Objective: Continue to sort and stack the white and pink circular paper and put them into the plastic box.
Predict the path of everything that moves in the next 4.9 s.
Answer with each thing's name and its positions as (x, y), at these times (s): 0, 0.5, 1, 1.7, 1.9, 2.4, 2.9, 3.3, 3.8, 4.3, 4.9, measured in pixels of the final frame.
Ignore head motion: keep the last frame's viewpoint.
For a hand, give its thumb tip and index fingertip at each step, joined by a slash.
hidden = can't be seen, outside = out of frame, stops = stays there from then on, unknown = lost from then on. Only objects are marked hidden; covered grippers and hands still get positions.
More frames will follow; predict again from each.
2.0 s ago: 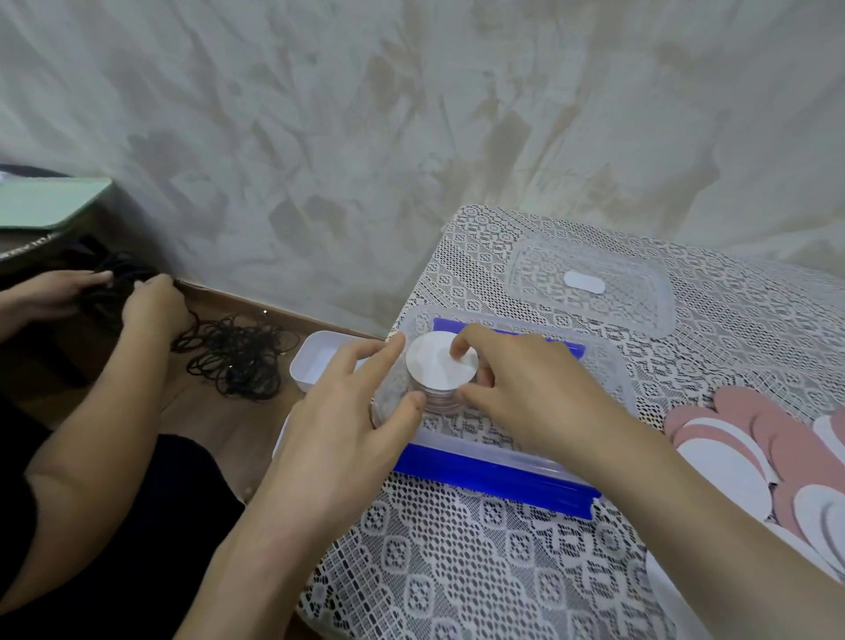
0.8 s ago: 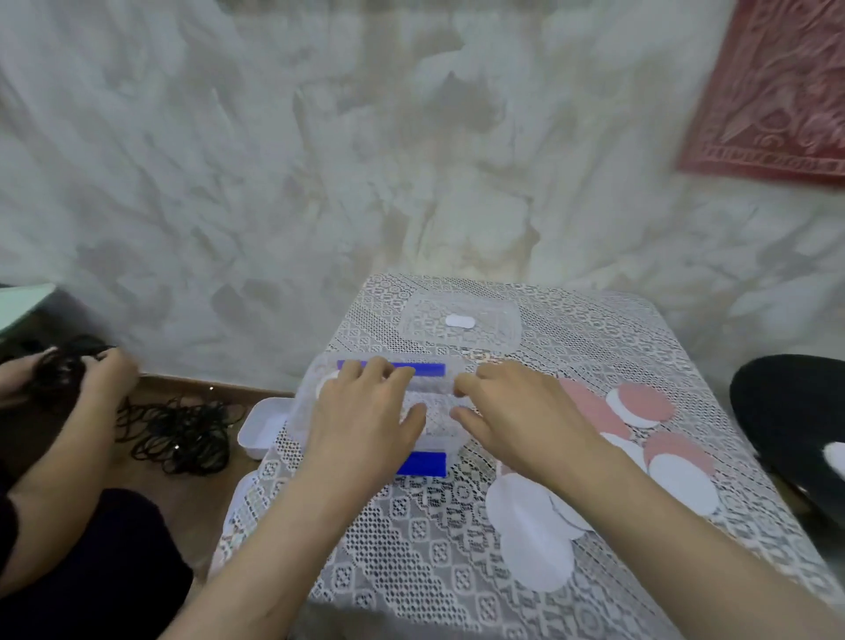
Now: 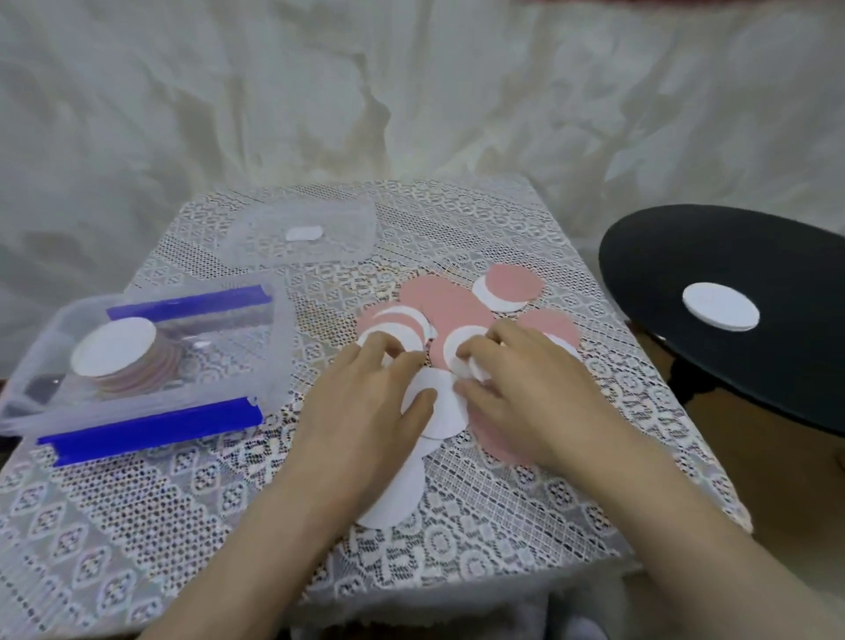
small stack of white paper circles: (467, 351) (461, 351) (429, 407) (415, 403) (401, 421) (372, 410) (373, 402) (384, 404) (339, 410) (334, 424) (371, 434)
left hand: (427, 383)/(420, 356) (410, 400)/(404, 367) (398, 421)/(394, 379) (404, 401)/(390, 393) (391, 402)/(378, 418) (361, 390)/(352, 408) (354, 390)/(364, 393) (349, 395)/(382, 390) (328, 397)/(335, 391) (324, 410)/(331, 404) (355, 428)/(368, 429)
right hand: (458, 371)/(457, 349) (435, 373)/(430, 362) (422, 396)/(444, 376) (416, 378)/(427, 388) (409, 397)/(429, 399) (411, 431)/(424, 375) (453, 337)/(468, 355) (435, 377)/(416, 370) (374, 484)/(388, 416) (418, 398)/(436, 390) (380, 434)/(382, 421)

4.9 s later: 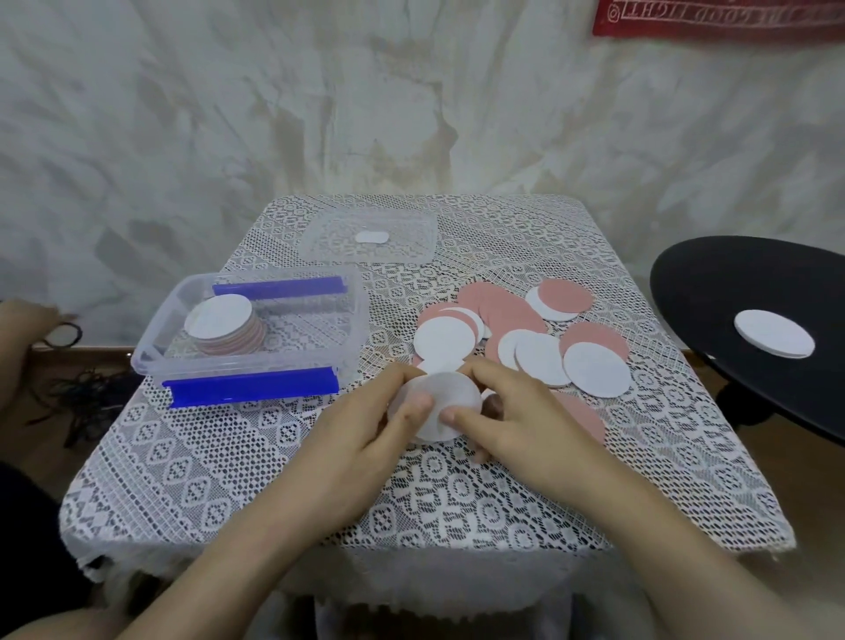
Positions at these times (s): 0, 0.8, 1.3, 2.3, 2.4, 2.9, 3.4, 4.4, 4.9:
small stack of white paper circles: (440, 405) (418, 414) (415, 409) (223, 310) (214, 301) (207, 314) (215, 313) stops
left hand: (430, 396)/(437, 401) (411, 418)/(404, 429) (410, 414)/(403, 413) (186, 304)/(188, 282) (163, 302)/(167, 284) (157, 313)/(159, 278) (159, 319)/(154, 286) (354, 314)/(338, 300) (474, 367)/(470, 344)
right hand: (445, 409)/(446, 398) (433, 416)/(445, 424) (435, 415)/(454, 430) (256, 299)/(243, 294) (248, 289)/(235, 285) (209, 308)/(218, 295) (231, 326)/(221, 300) (391, 292)/(409, 292) (540, 345)/(535, 330)

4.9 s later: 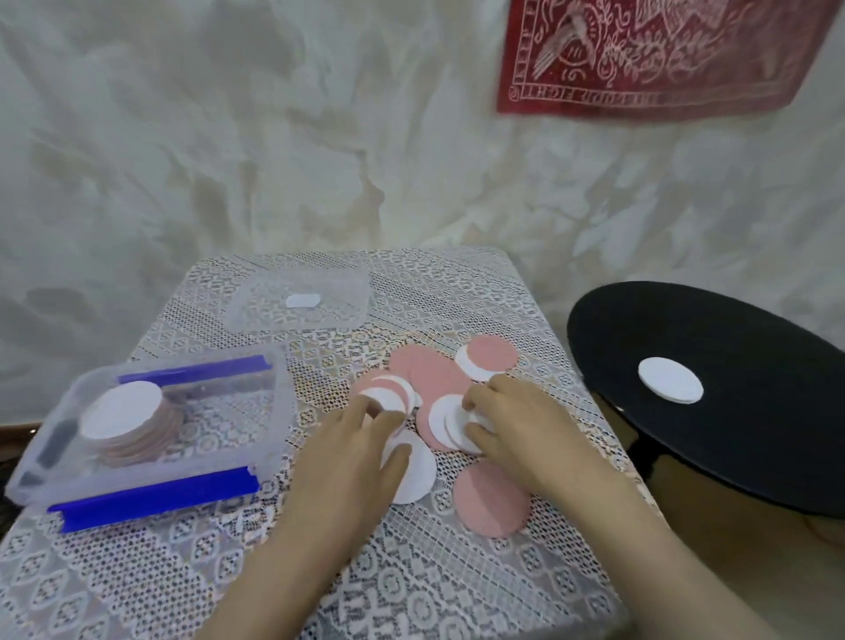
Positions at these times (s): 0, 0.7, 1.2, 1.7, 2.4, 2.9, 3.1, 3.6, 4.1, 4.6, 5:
small stack of white paper circles: (467, 425) (457, 444) (428, 404) (377, 475) (352, 484) (366, 483) (353, 488) (321, 491) (331, 488) (337, 494) (333, 495)
left hand: (404, 444)/(400, 419) (394, 453)/(395, 429) (388, 453)/(386, 416) (359, 453)/(354, 464) (330, 459)/(331, 468) (332, 474)/(354, 477) (336, 491)/(347, 475) (299, 493)/(314, 476) (311, 488)/(326, 471) (322, 505)/(335, 476) (318, 511)/(328, 488)
right hand: (466, 415)/(463, 397) (439, 428)/(454, 411) (435, 382)/(447, 387) (390, 433)/(397, 442) (406, 444)/(423, 442) (390, 454)/(391, 467) (373, 459)/(381, 476) (366, 483)/(389, 459) (415, 421)/(426, 441) (341, 497)/(367, 510) (338, 511)/(347, 516)

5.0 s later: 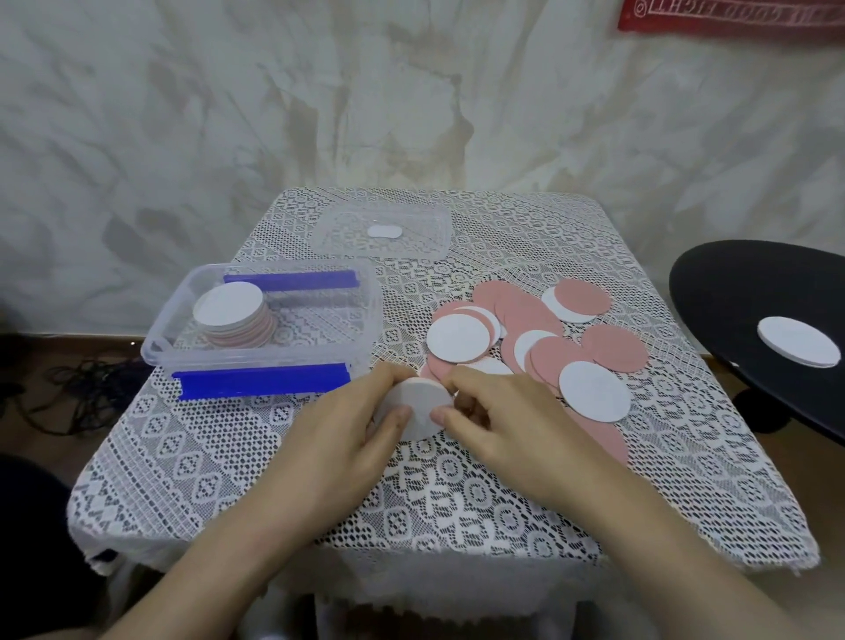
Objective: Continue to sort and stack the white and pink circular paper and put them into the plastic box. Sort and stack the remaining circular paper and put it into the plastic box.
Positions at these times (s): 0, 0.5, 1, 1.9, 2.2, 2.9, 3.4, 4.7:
clear plastic box with blue latches: (269, 325) (269, 325) (269, 325) (269, 325) (269, 325) (269, 325) (291, 333) (300, 337)
small stack of white paper circles: (415, 408) (414, 397) (360, 373) (239, 315) (227, 307) (355, 326) stops
left hand: (412, 408)/(424, 388) (404, 403)/(408, 392) (351, 374)/(361, 353) (181, 305)/(171, 268) (175, 303)/(166, 261) (181, 310)/(174, 269) (185, 319)/(182, 290) (211, 325)/(215, 356)
right hand: (431, 412)/(441, 417) (429, 405)/(446, 411) (386, 372)/(380, 364) (247, 296)/(248, 287) (206, 315)/(234, 292) (234, 283)/(255, 281) (378, 314)/(384, 285) (359, 335)/(352, 281)

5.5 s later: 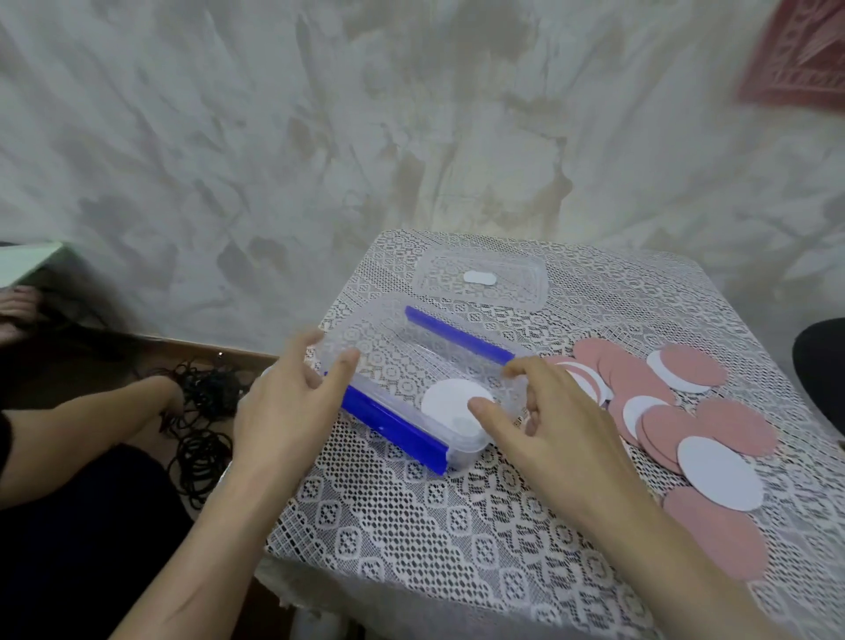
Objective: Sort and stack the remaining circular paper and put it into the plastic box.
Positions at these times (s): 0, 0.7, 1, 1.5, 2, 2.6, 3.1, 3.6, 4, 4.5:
clear plastic box with blue latches: (420, 383) (409, 366) stops
stack of white and pink paper circles: (721, 472) (721, 472) (721, 472) (721, 472) (721, 472) (712, 464) (641, 449) (604, 437) (600, 435) (605, 446)
left hand: (349, 343)/(323, 327) (343, 352)/(320, 324) (346, 351)/(323, 322) (498, 364)/(478, 335) (622, 430)/(608, 402) (631, 437)/(600, 406) (648, 439)/(630, 424) (591, 411)/(594, 422) (572, 417)/(602, 419) (599, 430)/(611, 423)
right hand: (474, 395)/(496, 365) (486, 383)/(507, 331) (481, 389)/(509, 333) (544, 386)/(546, 350) (674, 421)/(668, 392) (700, 464)/(707, 436) (653, 425)/(641, 431) (665, 451)/(678, 404) (681, 395)/(694, 406) (611, 421)/(610, 427)

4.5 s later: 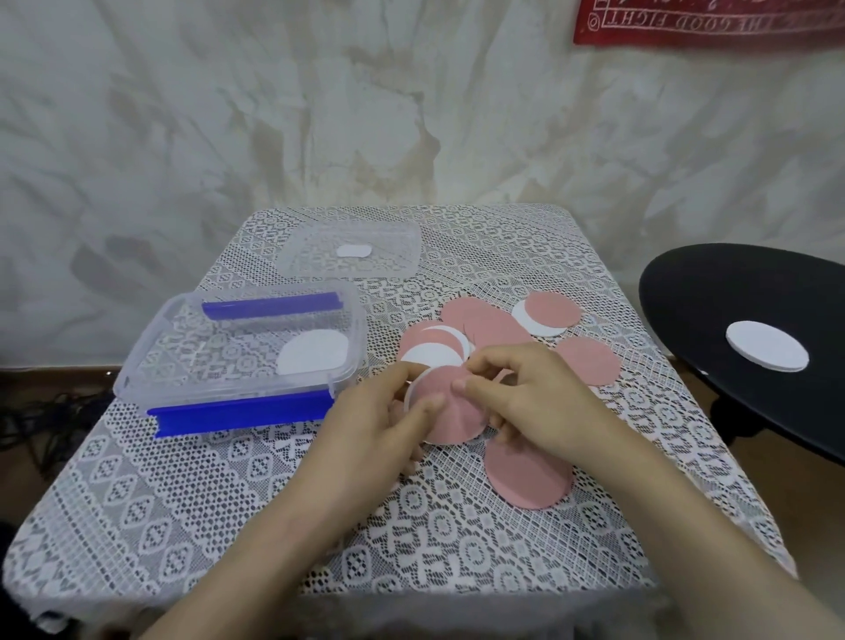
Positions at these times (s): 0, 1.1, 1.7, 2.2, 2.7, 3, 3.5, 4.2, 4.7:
stack of white and pink paper circles: (446, 405) (401, 424) (408, 427) (376, 443) (372, 437) (375, 434) (343, 423) (179, 325) (198, 360)
left hand: (433, 390)/(447, 382) (386, 411)/(406, 396) (399, 418)/(415, 393) (374, 432)/(391, 400) (374, 429)/(387, 419) (374, 429)/(379, 431) (347, 417)/(349, 421) (159, 331)/(161, 306) (145, 339)/(142, 303)
right hand: (454, 379)/(454, 385) (459, 362)/(483, 370) (427, 416)/(422, 408) (402, 436)/(412, 444) (397, 434)/(411, 441) (400, 430)/(413, 440) (380, 417)/(389, 426) (241, 319)/(235, 319) (233, 340)/(230, 329)

